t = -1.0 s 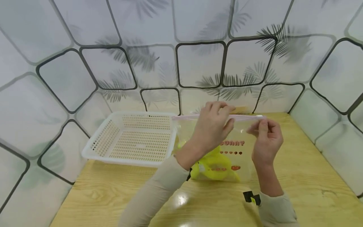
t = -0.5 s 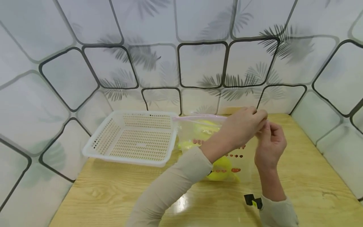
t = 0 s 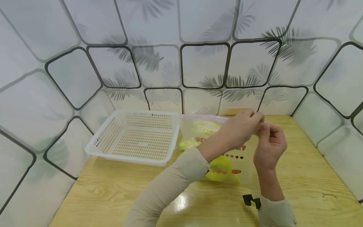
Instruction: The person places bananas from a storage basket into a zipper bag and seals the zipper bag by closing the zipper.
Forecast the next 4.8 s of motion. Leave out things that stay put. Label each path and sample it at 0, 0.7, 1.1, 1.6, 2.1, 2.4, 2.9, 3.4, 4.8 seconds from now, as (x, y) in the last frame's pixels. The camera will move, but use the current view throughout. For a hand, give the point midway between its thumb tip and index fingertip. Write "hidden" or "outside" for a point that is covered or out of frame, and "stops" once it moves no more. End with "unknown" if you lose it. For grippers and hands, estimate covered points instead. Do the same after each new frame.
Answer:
left hand: (259, 126) (245, 124) (239, 125) (230, 124) (223, 124) (219, 124) (212, 124) (205, 123) (183, 122)
right hand: (262, 124) (264, 126) (264, 126) (266, 126) (266, 127) (266, 127) (266, 127) (266, 127) (269, 127)

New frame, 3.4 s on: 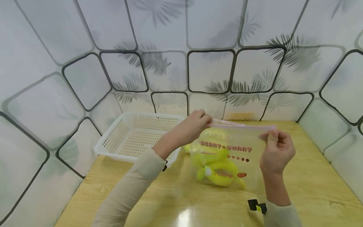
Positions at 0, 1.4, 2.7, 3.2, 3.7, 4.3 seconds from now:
clear zipper bag of bananas: (228, 156) (228, 156) (229, 160) (229, 157) (248, 150) (258, 148)
left hand: (210, 125) (189, 124) (204, 157) (205, 152) (228, 162) (231, 153)
right hand: (270, 131) (273, 131) (250, 161) (257, 156) (277, 144) (262, 152)

